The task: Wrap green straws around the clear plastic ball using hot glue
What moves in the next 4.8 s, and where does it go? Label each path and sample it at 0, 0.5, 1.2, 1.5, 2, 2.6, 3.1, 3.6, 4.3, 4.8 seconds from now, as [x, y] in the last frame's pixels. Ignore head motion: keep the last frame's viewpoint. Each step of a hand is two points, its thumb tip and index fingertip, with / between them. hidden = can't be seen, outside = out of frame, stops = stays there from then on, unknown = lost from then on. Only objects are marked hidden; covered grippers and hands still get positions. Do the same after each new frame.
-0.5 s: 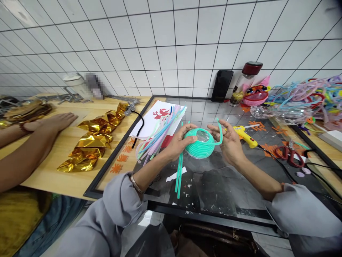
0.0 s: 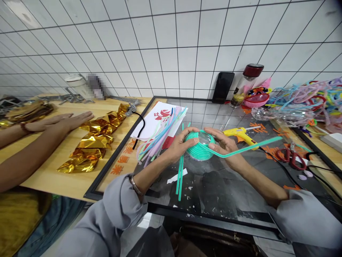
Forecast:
clear plastic ball wrapped in green straws: [200, 146] [202, 146] [201, 143] [199, 138] [199, 138] [202, 143] [203, 146] [206, 150] stops
left hand: [200, 140]/[199, 134] [206, 164]/[203, 133] [207, 152]/[198, 129] [203, 147]/[194, 125] [204, 149]/[194, 124] [207, 158]/[200, 131] [207, 163]/[202, 135] [207, 167]/[206, 140] [207, 176]/[204, 136] [209, 172]/[203, 138]
right hand: [208, 145]/[204, 132] [206, 146]/[204, 132] [210, 142]/[204, 131] [215, 131]/[205, 136] [214, 132]/[201, 143] [215, 141]/[216, 126] [213, 150]/[212, 139] [203, 159]/[208, 135] [205, 162]/[208, 134] [208, 161]/[210, 134]

